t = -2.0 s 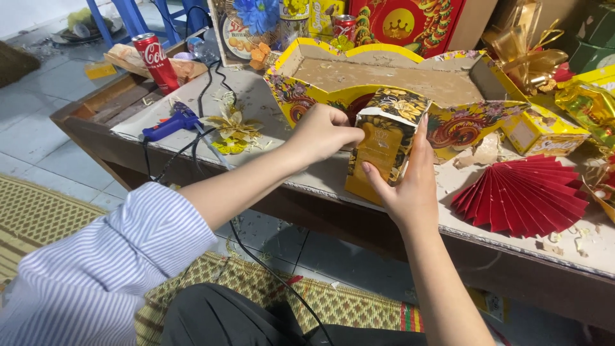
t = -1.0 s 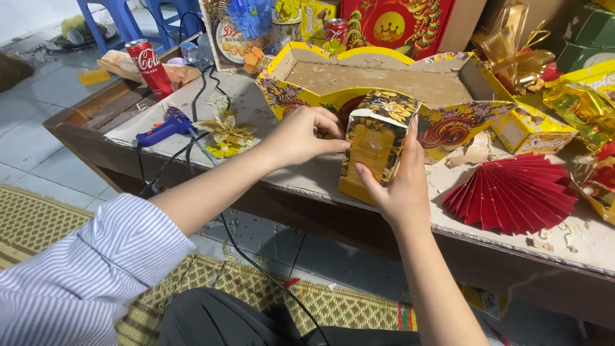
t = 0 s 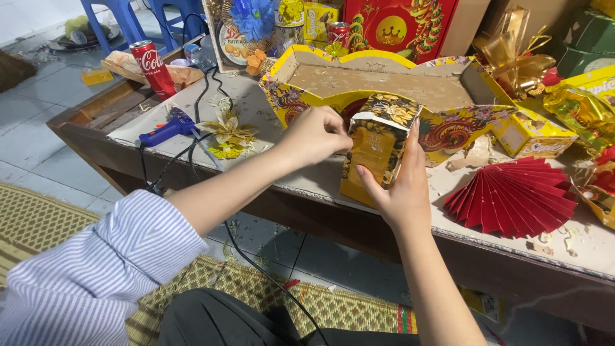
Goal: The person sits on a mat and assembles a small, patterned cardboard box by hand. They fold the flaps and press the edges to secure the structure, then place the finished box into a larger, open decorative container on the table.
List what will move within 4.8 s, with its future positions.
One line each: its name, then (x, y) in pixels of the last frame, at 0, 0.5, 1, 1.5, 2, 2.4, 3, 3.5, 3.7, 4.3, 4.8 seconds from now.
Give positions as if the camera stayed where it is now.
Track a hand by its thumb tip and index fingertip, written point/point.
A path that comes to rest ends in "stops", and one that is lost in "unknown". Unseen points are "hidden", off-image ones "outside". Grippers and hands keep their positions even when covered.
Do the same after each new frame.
small black and gold floral box: (381, 150) (381, 148) (379, 148) (378, 148) (379, 149) (379, 149) (380, 148) (381, 148) (373, 144) (347, 146) (348, 153)
left hand: (348, 145)/(348, 146) (344, 143)/(344, 122) (350, 122)/(349, 113) (349, 120)/(350, 114) (346, 136)/(344, 135) (343, 138)/(345, 136) (347, 143)/(345, 116) (351, 143)/(342, 122) (371, 163)/(341, 135) (344, 185)/(308, 131) (345, 196)/(320, 144)
right hand: (355, 165)/(417, 118) (354, 164)/(418, 117) (354, 164)/(418, 117) (354, 165)/(418, 118) (355, 165)/(417, 118) (355, 165)/(418, 119) (356, 165)/(419, 118) (354, 171)/(419, 121) (356, 179)/(411, 124) (390, 170)/(409, 151) (376, 179)/(375, 166)

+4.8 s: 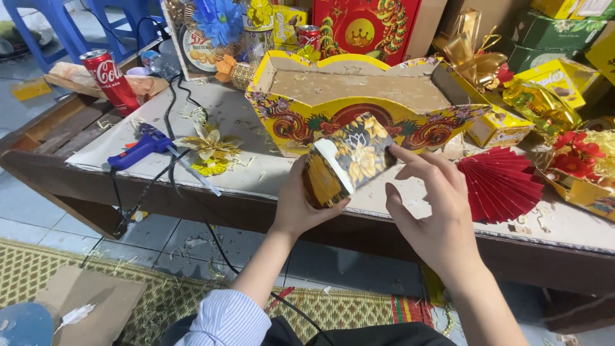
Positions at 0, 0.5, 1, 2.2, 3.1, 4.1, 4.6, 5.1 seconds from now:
small black and gold floral box: (350, 161) (353, 171) (355, 176) (362, 176) stops
left hand: (352, 204)/(320, 154) (342, 217)/(322, 159) (344, 218)/(325, 163) stops
right hand: (394, 187)/(395, 176) (393, 203)/(402, 195) (388, 209)/(400, 172) (406, 199)/(401, 151) (402, 150)/(404, 137) (398, 137)/(404, 135) (404, 143)/(406, 143) (399, 147)/(405, 135)

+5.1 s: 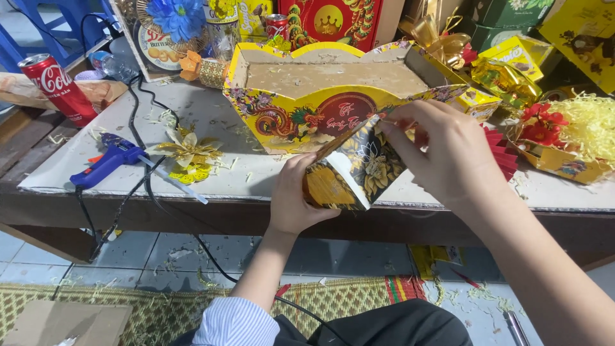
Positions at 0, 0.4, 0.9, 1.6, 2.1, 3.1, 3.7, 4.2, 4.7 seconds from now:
right hand: (391, 132)/(395, 120) (385, 131)/(383, 108) (387, 139)/(386, 117) (371, 145)/(385, 128) (372, 149)/(387, 131) (376, 148)/(394, 126) (373, 147)/(390, 121) (374, 145)/(387, 124) (375, 145)/(392, 127)

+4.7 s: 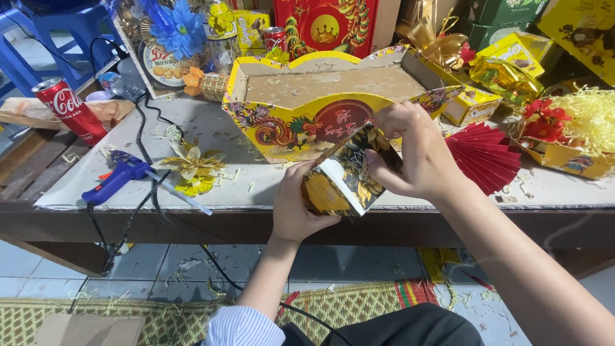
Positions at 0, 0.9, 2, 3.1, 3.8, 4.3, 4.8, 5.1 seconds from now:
right hand: (369, 150)/(384, 133) (372, 149)/(384, 136) (370, 156)/(377, 140) (372, 150)/(382, 135) (379, 147)/(385, 135) (379, 146)/(383, 139) (385, 145)/(391, 138) (386, 145)/(383, 134)

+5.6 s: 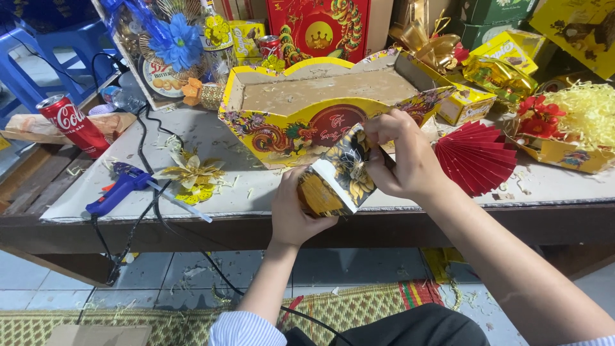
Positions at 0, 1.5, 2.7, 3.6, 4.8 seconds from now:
right hand: (378, 147)/(374, 137) (386, 183)/(386, 138) (380, 193)/(381, 141) (385, 188)/(390, 158) (387, 189)/(388, 157)

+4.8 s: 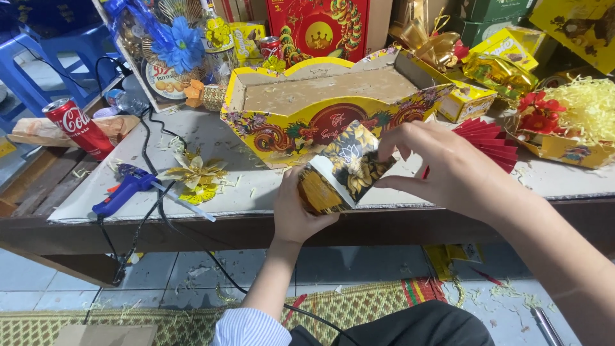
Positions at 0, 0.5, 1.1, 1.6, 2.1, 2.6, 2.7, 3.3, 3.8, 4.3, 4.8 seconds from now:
right hand: (387, 187)/(387, 156) (390, 188)/(389, 152) (386, 173)/(401, 158) (382, 174)/(396, 157) (385, 168)/(385, 147) (378, 167)/(374, 149) (375, 161)/(375, 148) (374, 187)/(383, 140) (377, 193)/(373, 135) (376, 183)/(368, 128) (379, 180)/(375, 134)

